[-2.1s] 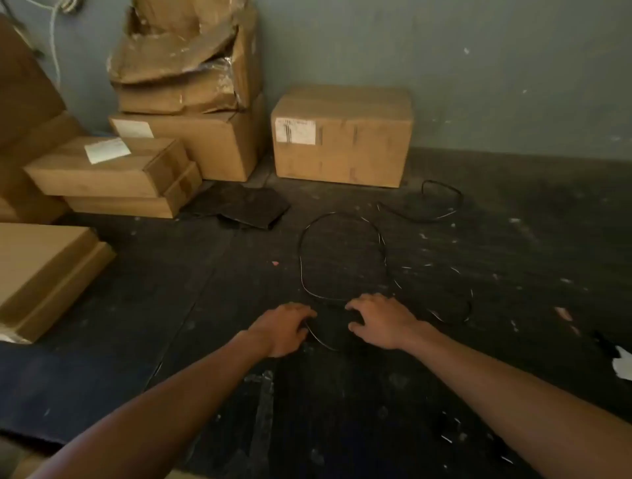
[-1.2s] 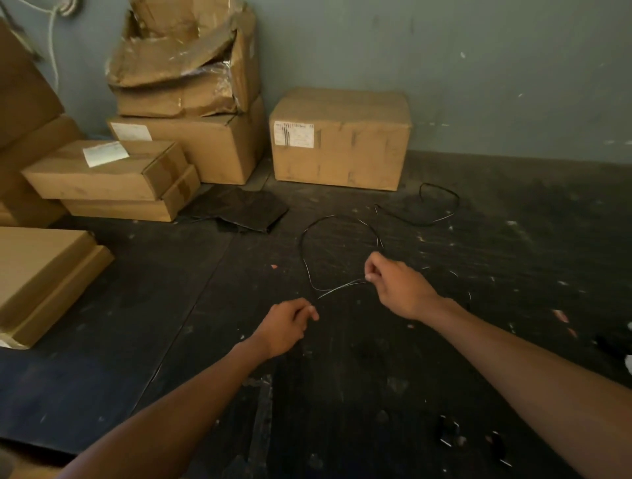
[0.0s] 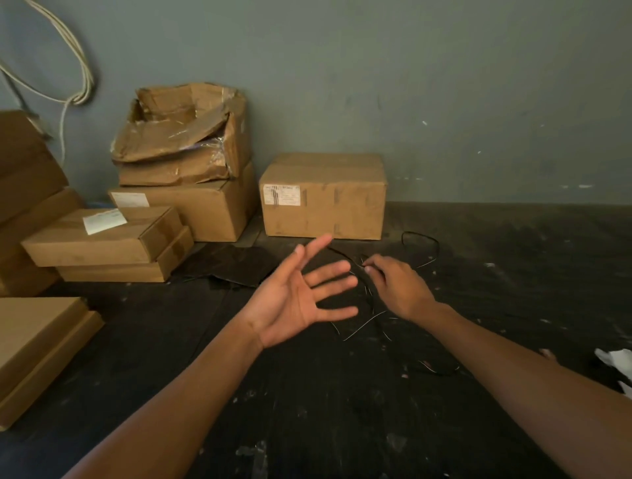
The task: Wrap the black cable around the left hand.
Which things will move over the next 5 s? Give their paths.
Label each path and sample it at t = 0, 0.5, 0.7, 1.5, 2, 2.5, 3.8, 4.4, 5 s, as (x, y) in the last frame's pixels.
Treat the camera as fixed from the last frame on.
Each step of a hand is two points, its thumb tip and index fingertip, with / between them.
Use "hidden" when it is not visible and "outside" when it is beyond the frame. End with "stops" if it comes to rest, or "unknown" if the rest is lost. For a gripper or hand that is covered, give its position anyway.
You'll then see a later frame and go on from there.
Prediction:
black cable: (369, 291) (343, 275) (345, 275) (374, 306) (383, 312) (390, 319) (380, 313) (373, 311) (343, 263)
left hand: (309, 248)/(334, 237) (293, 184)/(308, 169) (291, 193)/(306, 180) (334, 271)/(362, 270) (348, 272)/(379, 269) (362, 271)/(400, 265) (327, 244)/(352, 244) (354, 262)/(382, 257) (360, 219)/(402, 220)
right hand: (367, 268)/(363, 269) (316, 308)/(309, 306) (311, 310)/(317, 316) (348, 221)/(348, 224) (360, 219)/(357, 221) (363, 244)/(357, 251) (340, 259)/(341, 262) (366, 229)/(364, 234) (366, 279)/(353, 284)

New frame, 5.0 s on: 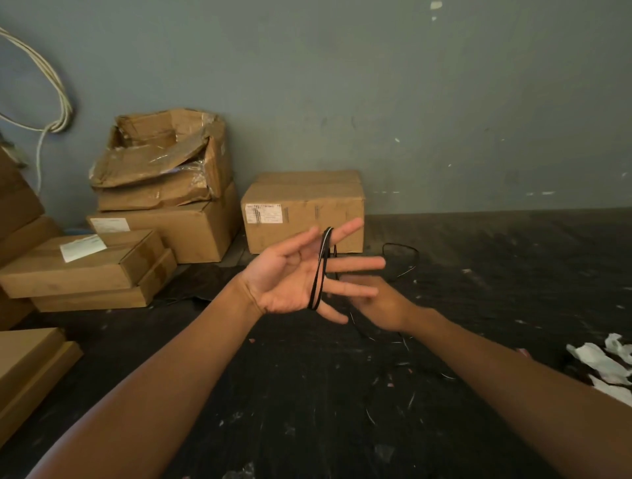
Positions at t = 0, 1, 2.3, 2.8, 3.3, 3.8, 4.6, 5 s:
black cable: (321, 277) (291, 253) (323, 263) (303, 231) (285, 252) (306, 281) (308, 244) (295, 225)
left hand: (330, 234)/(370, 233) (282, 204)/(304, 193) (330, 224)/(371, 213) (301, 191)/(334, 177) (282, 214)/(307, 203) (311, 250)/(342, 244) (318, 213)/(357, 197) (296, 189)/(328, 170)
right hand: (344, 291)/(332, 296) (304, 293)/(312, 304) (352, 268)/(339, 266) (307, 315)/(301, 311) (308, 275)/(310, 277) (319, 211)/(323, 213) (351, 263)/(336, 254) (310, 293)/(294, 279)

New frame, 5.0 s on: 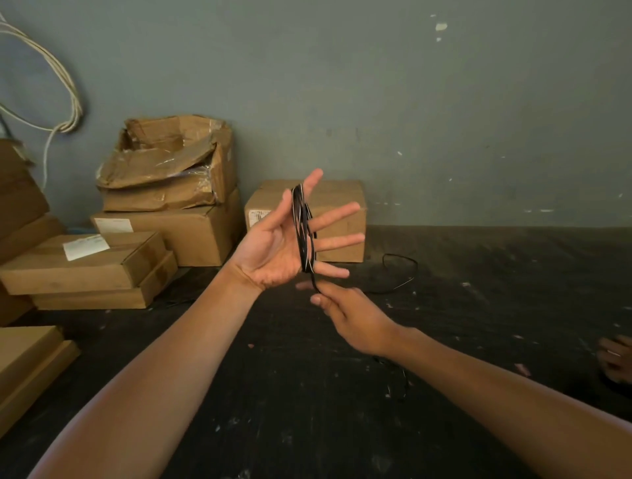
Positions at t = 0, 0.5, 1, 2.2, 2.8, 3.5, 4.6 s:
black cable: (303, 232) (290, 235) (308, 274) (316, 250) (292, 239) (310, 275) (319, 262)
left hand: (306, 197)/(338, 180) (282, 200)/(305, 185) (311, 244)/(332, 240) (320, 217)/(359, 202) (286, 207)/(306, 193) (310, 243)/(335, 237) (329, 231)/(364, 217)
right hand: (314, 299)/(298, 285) (310, 292)/(307, 300) (326, 257)/(334, 257) (332, 296)/(314, 289) (303, 318)/(303, 326) (325, 239)/(341, 245) (350, 274)/(334, 276)

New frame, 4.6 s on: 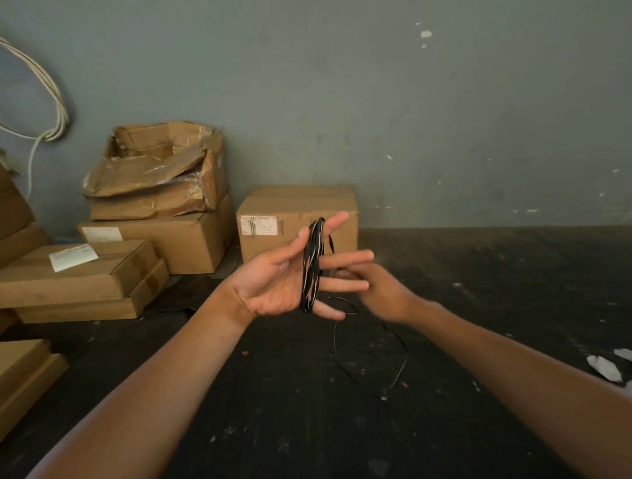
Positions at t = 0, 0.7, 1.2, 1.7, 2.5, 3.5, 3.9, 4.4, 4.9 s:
black cable: (312, 267) (295, 243) (299, 262) (318, 285) (305, 254) (277, 246) (287, 265) (302, 281) (303, 271)
left hand: (321, 236)/(355, 221) (288, 211)/(316, 197) (295, 231)/(318, 220) (324, 258)/(348, 250) (311, 225)/(346, 210) (273, 214)/(297, 204) (286, 235)/(309, 231) (311, 257)/(337, 250) (312, 246)/(348, 230)
right hand: (343, 278)/(327, 281) (299, 325)/(305, 333) (312, 277)/(323, 286) (322, 228)/(328, 234) (331, 277)/(319, 283) (295, 293)/(306, 312) (307, 230)/(311, 249) (329, 200)/(327, 210) (341, 213)/(339, 227)

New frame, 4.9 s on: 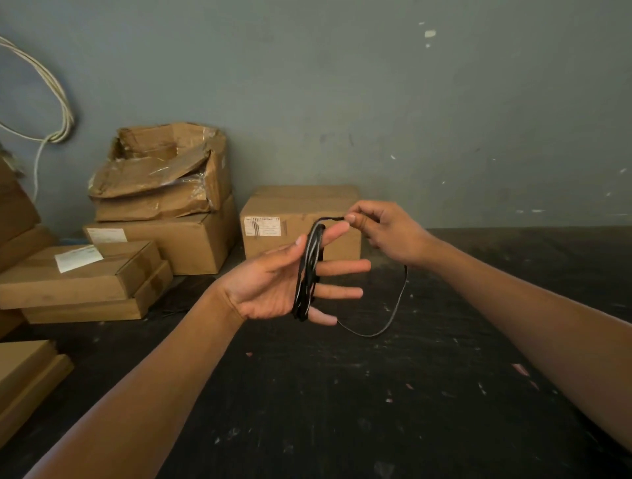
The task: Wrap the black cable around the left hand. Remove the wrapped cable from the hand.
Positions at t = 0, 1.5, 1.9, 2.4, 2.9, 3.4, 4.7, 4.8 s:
black cable: (308, 273) (293, 249) (300, 271) (315, 297) (310, 270) (304, 238) (329, 266) (334, 273)
left hand: (318, 248)/(353, 232) (293, 219)/(317, 211) (307, 248)/(328, 243) (328, 276)/(354, 271) (319, 238)/(359, 235) (289, 208)/(305, 210) (285, 226)/(322, 240) (295, 231)/(320, 241)
right hand: (346, 214)/(344, 228) (318, 273)/(319, 289) (340, 254)/(343, 268) (348, 221)/(346, 233) (342, 246)/(333, 252) (335, 239)/(332, 233) (349, 250)/(346, 240) (350, 256)/(349, 248)

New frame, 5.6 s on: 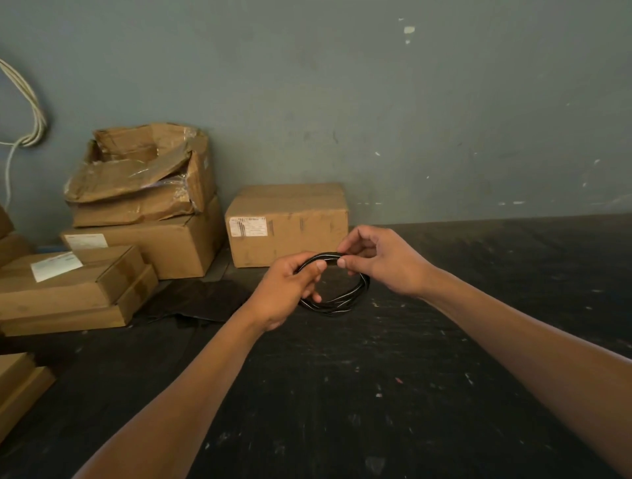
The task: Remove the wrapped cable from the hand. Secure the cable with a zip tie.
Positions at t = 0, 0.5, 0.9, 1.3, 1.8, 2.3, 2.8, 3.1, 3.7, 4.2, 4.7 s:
black cable: (333, 282) (333, 286) (341, 280) (342, 285) (340, 284) (342, 286) (339, 300) (339, 318) (358, 367) (362, 431) (357, 451)
left hand: (322, 264)/(334, 260) (322, 261)/(333, 261) (326, 271)/(334, 274) (328, 286)/(333, 285) (324, 281)/(328, 275) (328, 282)/(334, 274) (323, 297)/(333, 273) (339, 290)/(346, 293) (355, 324)/(361, 348) (361, 385)/(369, 409) (354, 403)/(358, 406)
right hand: (339, 263)/(340, 254) (349, 266)/(348, 257) (355, 257)/(354, 251) (352, 260)/(351, 255) (351, 265)/(348, 260) (356, 267)/(353, 261) (358, 286)/(355, 274) (353, 298)/(357, 286) (373, 339)/(372, 334) (419, 446)/(416, 436) outside

